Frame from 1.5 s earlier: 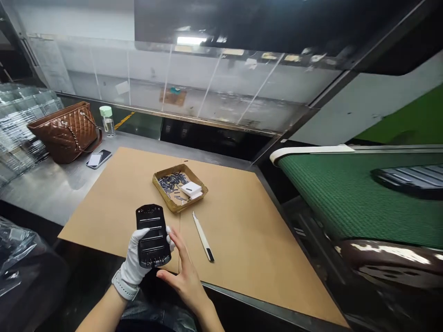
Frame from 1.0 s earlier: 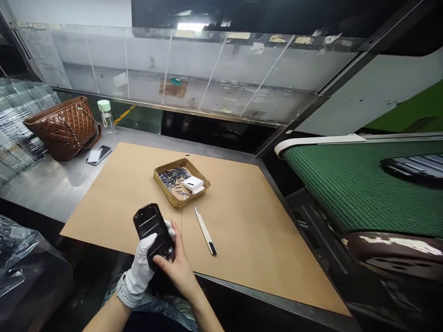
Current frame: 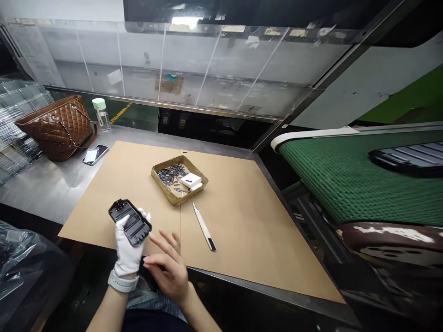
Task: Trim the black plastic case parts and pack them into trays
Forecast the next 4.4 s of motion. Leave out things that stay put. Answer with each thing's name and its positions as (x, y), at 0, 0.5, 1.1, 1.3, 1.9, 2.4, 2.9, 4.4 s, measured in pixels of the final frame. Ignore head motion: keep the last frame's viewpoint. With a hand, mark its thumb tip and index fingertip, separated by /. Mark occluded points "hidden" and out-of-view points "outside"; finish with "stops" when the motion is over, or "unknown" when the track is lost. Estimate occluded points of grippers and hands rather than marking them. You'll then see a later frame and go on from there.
black ribbed plastic case part: (130, 222) (135, 228) (139, 243) (138, 247) (139, 251) (140, 250) (140, 250) (130, 245)
white utility knife: (204, 227) (201, 223) (163, 244) (157, 247) (157, 250) (159, 251) (161, 249) (188, 223)
left hand: (131, 219)/(137, 210) (113, 216)/(136, 207) (116, 223)/(129, 208) (119, 230)/(132, 214) (121, 233)/(133, 216) (121, 234)/(135, 217) (124, 237)/(137, 222) (131, 217)/(138, 220)
right hand: (149, 255)/(145, 257) (199, 223)/(198, 215) (156, 241)/(148, 226) (147, 245)/(140, 225) (146, 244)/(137, 227) (150, 243)/(141, 221) (144, 244)/(137, 220) (184, 205)/(183, 195)

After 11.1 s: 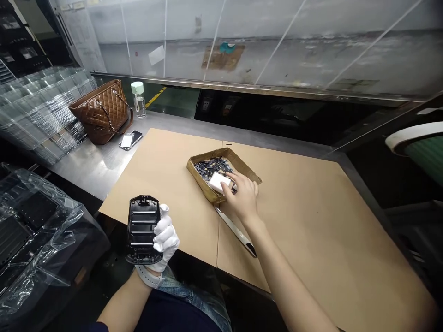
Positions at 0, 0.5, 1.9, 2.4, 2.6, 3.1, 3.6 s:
black ribbed plastic case part: (144, 230) (194, 230) (223, 246) (212, 250) (207, 251) (207, 254) (212, 240)
right hand: (220, 185)/(221, 178) (196, 210)/(191, 209) (244, 218)/(223, 233) (221, 230)/(209, 244) (211, 233)/(203, 246) (210, 233)/(201, 249) (225, 207)/(210, 230)

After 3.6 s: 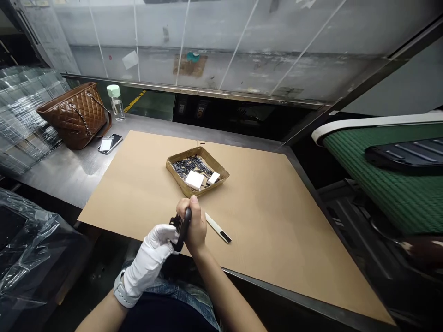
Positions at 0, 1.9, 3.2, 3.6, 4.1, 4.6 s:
black ribbed plastic case part: (183, 230) (116, 197) stops
black ribbed plastic case part: (411, 155) (165, 240) (164, 255) (165, 260) (153, 218) (167, 235)
right hand: (194, 199)/(183, 222) (154, 278)/(150, 266) (164, 243)/(158, 228) (191, 211)/(178, 213) (163, 225)/(160, 219) (184, 228)/(175, 227)

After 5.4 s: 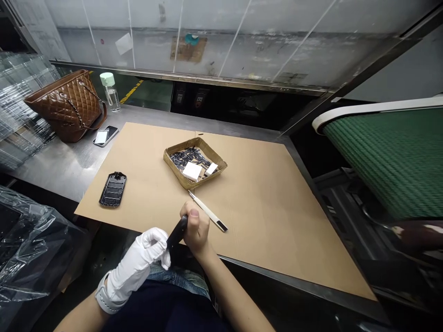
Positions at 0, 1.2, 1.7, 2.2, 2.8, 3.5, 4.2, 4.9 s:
black ribbed plastic case part: (176, 234) (169, 235) (178, 220) (165, 211) (167, 212) (152, 236) (155, 241) (154, 244)
white utility knife: (208, 212) (208, 212) (208, 212) (208, 212) (208, 212) (208, 212) (172, 234) (169, 240)
left hand: (169, 238)/(166, 248) (167, 228)/(173, 234) (176, 233)/(176, 222) (164, 222)/(170, 216) (165, 222)/(170, 219) (133, 206)/(144, 191) (128, 215)/(142, 200) (125, 218)/(142, 199)
right hand: (194, 209)/(183, 224) (170, 214)/(175, 229) (199, 192)/(185, 210) (165, 212)/(169, 204) (165, 211)/(170, 208) (168, 226)/(157, 221) (163, 235)/(153, 212) (162, 237)/(150, 219)

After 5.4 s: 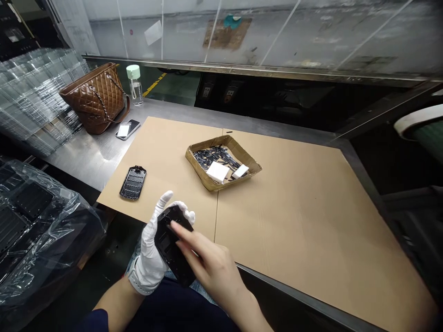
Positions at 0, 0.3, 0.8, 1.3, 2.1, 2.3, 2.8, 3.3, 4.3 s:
black ribbed plastic case part: (176, 245) (176, 244) (177, 245) (176, 241) (196, 243) (194, 242) (198, 241) (199, 230) outside
white utility knife: (191, 246) (195, 247) (193, 249) (228, 227) (233, 214) stops
left hand: (154, 214)/(166, 196) (154, 212)/(164, 194) (153, 215)/(165, 195) (148, 204)/(161, 191) (184, 224)/(186, 221) (185, 227)/(187, 225) (202, 246)/(204, 245) (190, 209)/(194, 210) (288, 303)/(273, 276)
right hand: (183, 243)/(171, 222) (184, 238)/(172, 215) (179, 236)/(171, 212) (208, 209)/(200, 199) (203, 252)/(194, 247) (206, 249)/(194, 248) (216, 225)/(205, 231) (202, 219)/(201, 223) outside

